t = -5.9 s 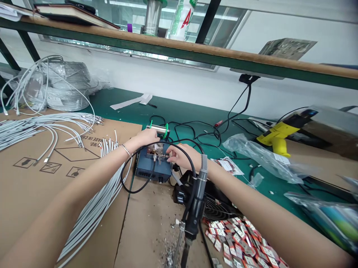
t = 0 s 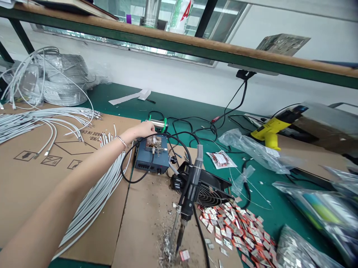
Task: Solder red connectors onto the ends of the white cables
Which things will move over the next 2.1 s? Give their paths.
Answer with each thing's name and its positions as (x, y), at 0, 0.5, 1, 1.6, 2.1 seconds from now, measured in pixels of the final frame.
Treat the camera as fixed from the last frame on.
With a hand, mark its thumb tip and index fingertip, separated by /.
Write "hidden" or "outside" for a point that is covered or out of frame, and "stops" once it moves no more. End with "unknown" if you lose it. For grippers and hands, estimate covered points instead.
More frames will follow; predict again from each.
left hand: (156, 134)/(150, 136) (149, 130)/(144, 134) (155, 137)/(154, 138) (155, 134)/(156, 135) (156, 130)/(155, 132)

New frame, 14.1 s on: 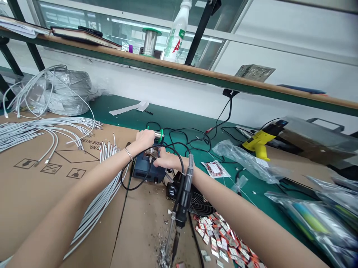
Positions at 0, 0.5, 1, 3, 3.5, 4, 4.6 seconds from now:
left hand: (152, 137)/(151, 139) (153, 144)/(150, 147) (152, 143)/(150, 146) (152, 121)/(148, 123) (100, 172)/(100, 171) (93, 174)/(95, 174) (94, 173)/(94, 169)

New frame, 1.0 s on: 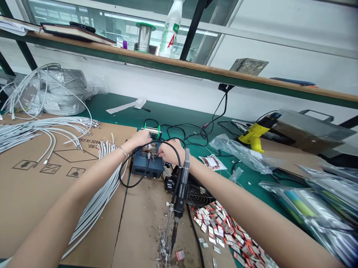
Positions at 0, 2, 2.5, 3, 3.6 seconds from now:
left hand: (150, 140)/(149, 143) (149, 118)/(146, 120) (100, 170)/(100, 169) (93, 172)/(96, 172) (94, 172)/(94, 168)
right hand: (161, 153)/(161, 155) (169, 160)/(167, 156) unknown

